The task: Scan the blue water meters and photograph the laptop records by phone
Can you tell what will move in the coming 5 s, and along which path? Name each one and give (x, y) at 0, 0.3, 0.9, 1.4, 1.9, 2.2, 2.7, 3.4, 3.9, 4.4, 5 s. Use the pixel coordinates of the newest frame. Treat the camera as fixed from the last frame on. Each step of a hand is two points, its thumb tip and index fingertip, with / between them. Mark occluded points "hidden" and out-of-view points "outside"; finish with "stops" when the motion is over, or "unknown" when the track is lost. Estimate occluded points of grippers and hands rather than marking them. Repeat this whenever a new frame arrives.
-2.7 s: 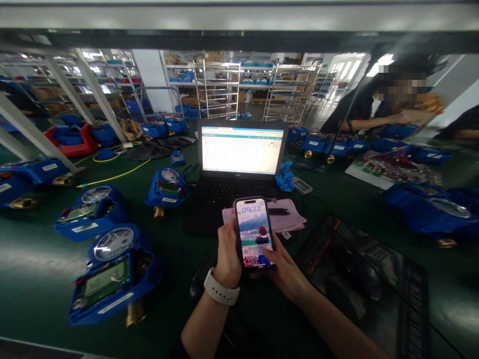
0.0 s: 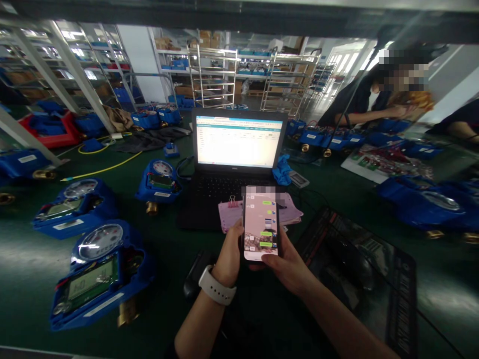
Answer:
black smartphone: (260, 225) (263, 226) (267, 226) (266, 227) (268, 227) (269, 227) (268, 227) (269, 227) (269, 228) (269, 227) (253, 234)
left hand: (246, 224)/(258, 218) (251, 235)/(263, 222) (264, 245)/(268, 218) (261, 237)/(264, 220) (268, 246)/(269, 223) (260, 246)/(267, 220) (258, 238)/(263, 223) (262, 244)/(270, 223) (266, 246)/(269, 223) (257, 244)/(264, 220) (237, 207)/(248, 215)
right hand: (261, 259)/(261, 222) (266, 260)/(264, 221) (274, 253)/(267, 212) (273, 250)/(267, 215) (270, 245)/(269, 218) (272, 250)/(269, 223) (270, 253)/(266, 226) (274, 241)/(266, 217) (277, 245)/(266, 220) (277, 246)/(266, 218) (265, 250)/(253, 232)

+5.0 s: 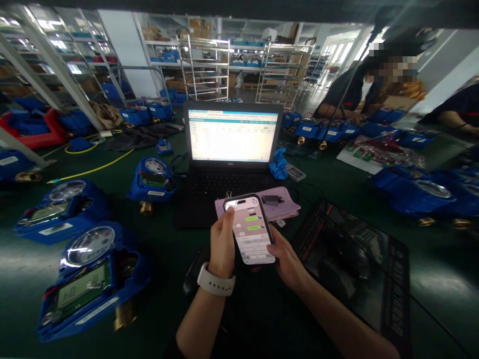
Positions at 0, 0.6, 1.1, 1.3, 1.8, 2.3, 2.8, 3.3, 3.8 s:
black smartphone: (251, 230) (256, 227) (255, 227) (254, 227) (253, 228) (253, 228) (257, 226) stops
left hand: (233, 204)/(245, 211) (236, 207)/(250, 211) (234, 213)/(250, 215) (234, 213)/(247, 221) (237, 216)/(248, 224) (237, 215)/(249, 224) (240, 218)/(252, 216) (242, 217)/(261, 215) (242, 214)/(260, 215)
right hand: (263, 246)/(250, 229) (270, 241)/(255, 218) (267, 250)/(255, 220) (269, 252)/(255, 222) (265, 266)/(251, 220) (265, 268)/(252, 223) (267, 256)/(256, 218) (262, 250)/(259, 219) (263, 252)/(259, 217)

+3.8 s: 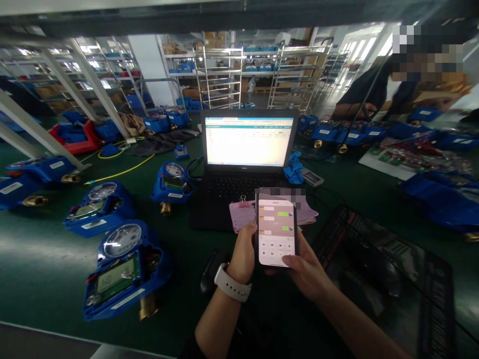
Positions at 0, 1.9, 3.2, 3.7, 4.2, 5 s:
black smartphone: (276, 229) (280, 235) (268, 193) (264, 196) (277, 175) (277, 176)
black computer mouse: (379, 271) (379, 271) hidden (370, 265) stops
left hand: (259, 218)/(276, 220) (208, 209)/(205, 188) (272, 213)/(270, 183) (268, 230)/(265, 197) (285, 206)/(278, 177) (282, 202)/(278, 178)

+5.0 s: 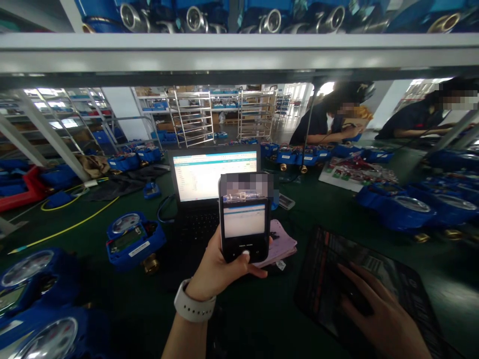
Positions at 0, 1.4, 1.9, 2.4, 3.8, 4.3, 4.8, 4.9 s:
black smartphone: (245, 219) (238, 220) stops
left hand: (254, 251)/(248, 221) (249, 249)/(242, 222) (248, 245)/(222, 210) (249, 246)/(227, 211) (250, 246)/(227, 213) (248, 246)/(234, 223) stops

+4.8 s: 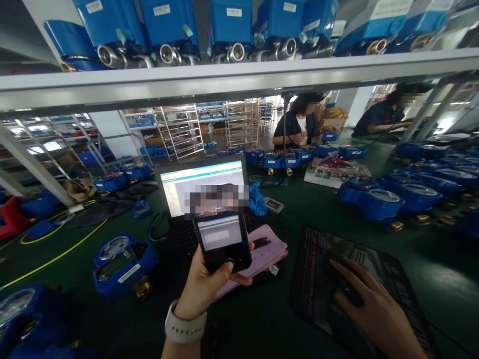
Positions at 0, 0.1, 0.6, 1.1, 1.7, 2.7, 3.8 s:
black smartphone: (222, 232) (221, 233) (224, 232) (223, 230) (215, 231) (203, 225) (207, 229)
left hand: (234, 258)/(221, 233) (234, 258)/(223, 235) (233, 261)/(226, 230) (234, 259)/(226, 233) (230, 255)/(214, 228) (226, 252)/(216, 232) (230, 251)/(221, 231)

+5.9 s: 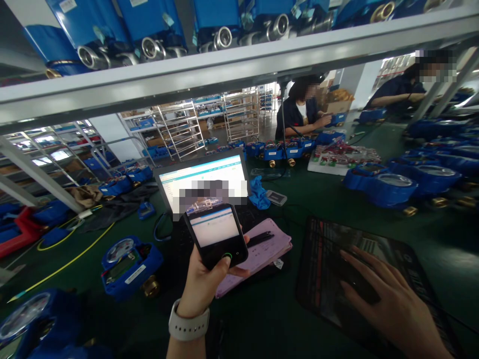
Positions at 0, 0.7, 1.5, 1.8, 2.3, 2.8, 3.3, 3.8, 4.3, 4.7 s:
black smartphone: (215, 228) (217, 231) (218, 284) (215, 290) (216, 287) stops
black computer mouse: (359, 279) (368, 281) (351, 298) stops
left hand: (231, 252)/(208, 221) (230, 263)/(218, 230) (197, 301)/(221, 281) (197, 307)/(220, 291) (200, 307)/(219, 289) (199, 307)/(216, 271) (200, 305)/(219, 272) (200, 308)/(221, 280) (199, 307)/(220, 280) (200, 307)/(221, 275)
right hand: (345, 278)/(341, 251) (351, 276)/(348, 247) (246, 320)/(233, 266) (236, 330)/(231, 272) (234, 329)/(230, 272) (236, 328)/(227, 272) (234, 328)/(225, 271) (235, 328)/(227, 271) stops

